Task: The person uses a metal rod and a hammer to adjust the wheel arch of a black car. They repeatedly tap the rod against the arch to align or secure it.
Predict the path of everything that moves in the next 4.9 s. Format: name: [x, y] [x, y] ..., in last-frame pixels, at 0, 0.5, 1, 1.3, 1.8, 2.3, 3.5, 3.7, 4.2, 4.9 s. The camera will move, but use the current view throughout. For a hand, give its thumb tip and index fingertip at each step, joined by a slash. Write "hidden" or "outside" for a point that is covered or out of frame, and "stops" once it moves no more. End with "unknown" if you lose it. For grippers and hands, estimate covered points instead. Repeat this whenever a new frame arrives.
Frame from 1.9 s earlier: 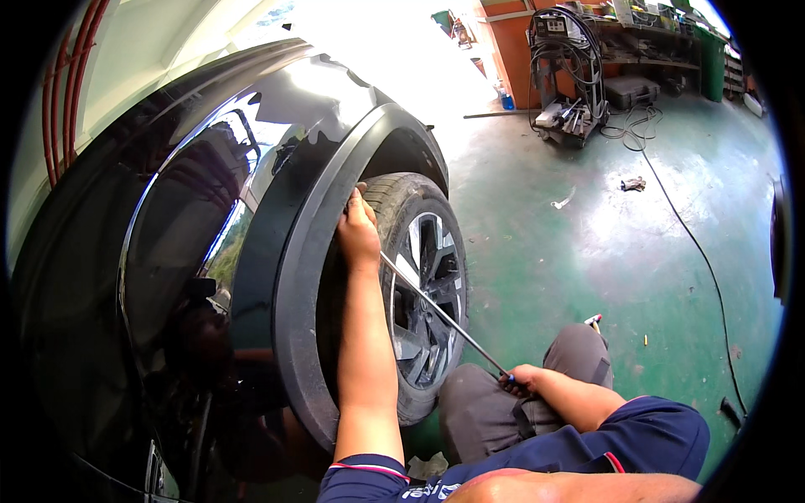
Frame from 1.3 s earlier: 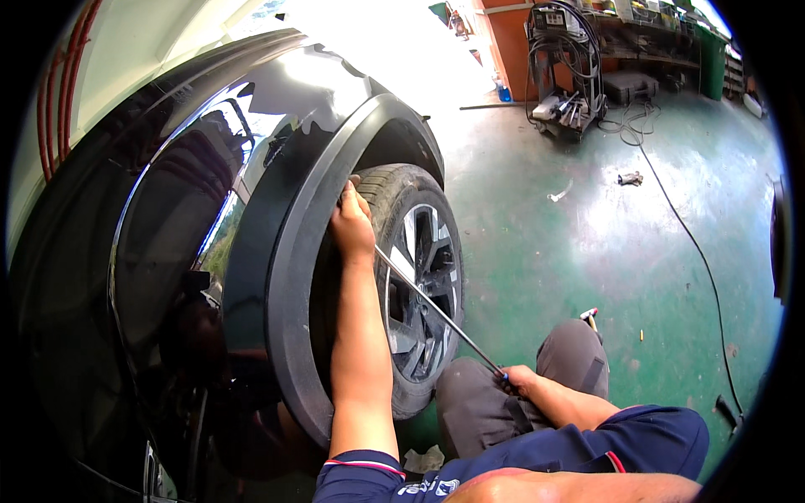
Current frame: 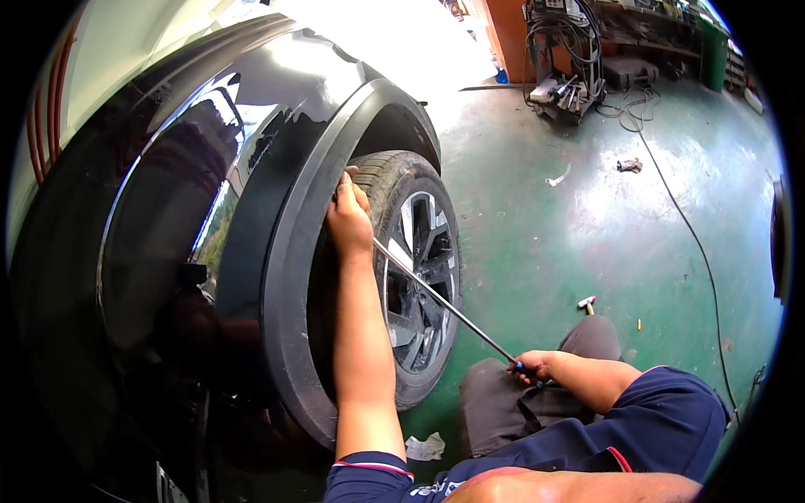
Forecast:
right hand: [508, 368]/[510, 373] [492, 372]/[493, 377] [494, 371]/[493, 377] [492, 371]/[490, 377] [501, 365]/[498, 371] [494, 368]/[497, 373] [499, 357]/[499, 362] [495, 356]/[493, 362] [503, 350]/[507, 355] [501, 354]/[507, 360]

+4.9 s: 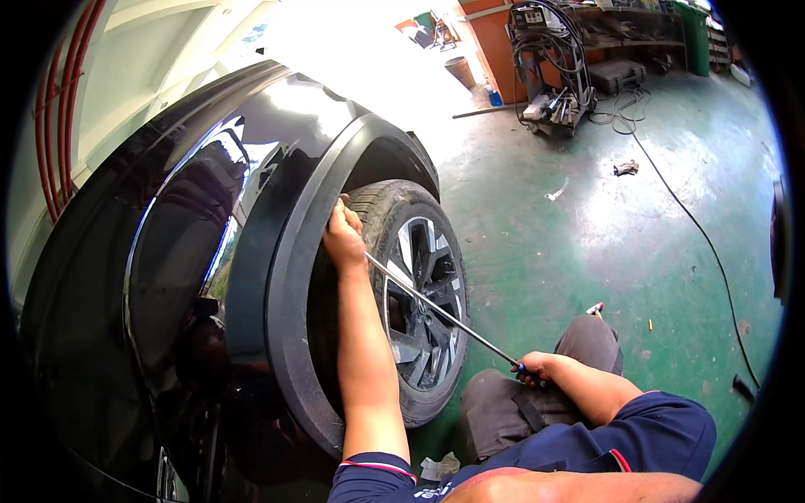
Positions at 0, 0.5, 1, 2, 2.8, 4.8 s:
long metal screwdriver with blue-black handle: [428, 303] [420, 307] [428, 300] [436, 301] [442, 293] [440, 294]
right hand: [510, 369]/[516, 374] [503, 373]/[502, 380] [515, 366]/[517, 370] [515, 363]/[520, 371] [525, 354]/[532, 361] [528, 352]/[530, 357]

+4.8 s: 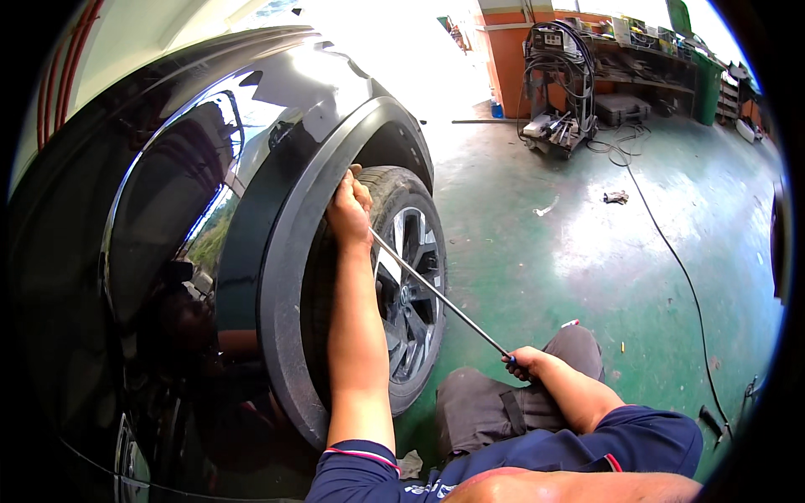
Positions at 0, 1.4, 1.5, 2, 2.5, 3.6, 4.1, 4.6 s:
right hand: [503, 358]/[504, 363] [495, 360]/[496, 368] [498, 360]/[502, 366] [490, 366]/[494, 373] [503, 361]/[506, 367] [507, 354]/[513, 362] [488, 363]/[489, 374] [496, 363]/[503, 370]

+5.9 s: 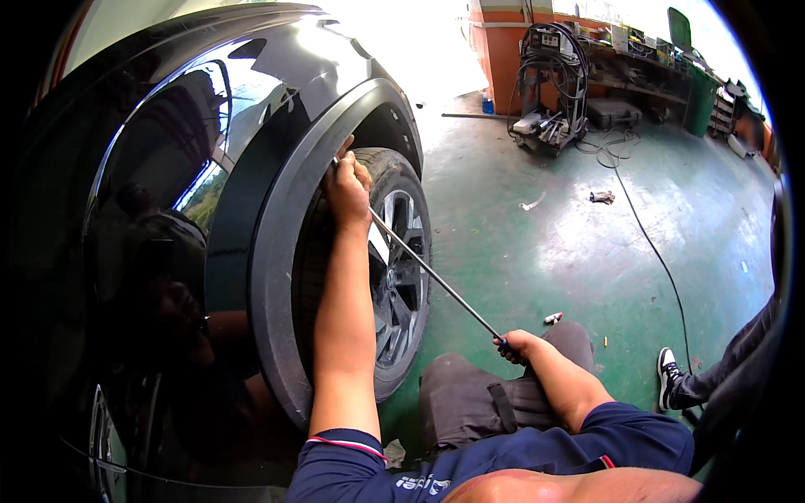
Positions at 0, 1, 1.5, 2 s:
right hand: [492, 339]/[502, 349] [490, 341]/[495, 348] [484, 347]/[483, 354] [486, 344]/[493, 352]

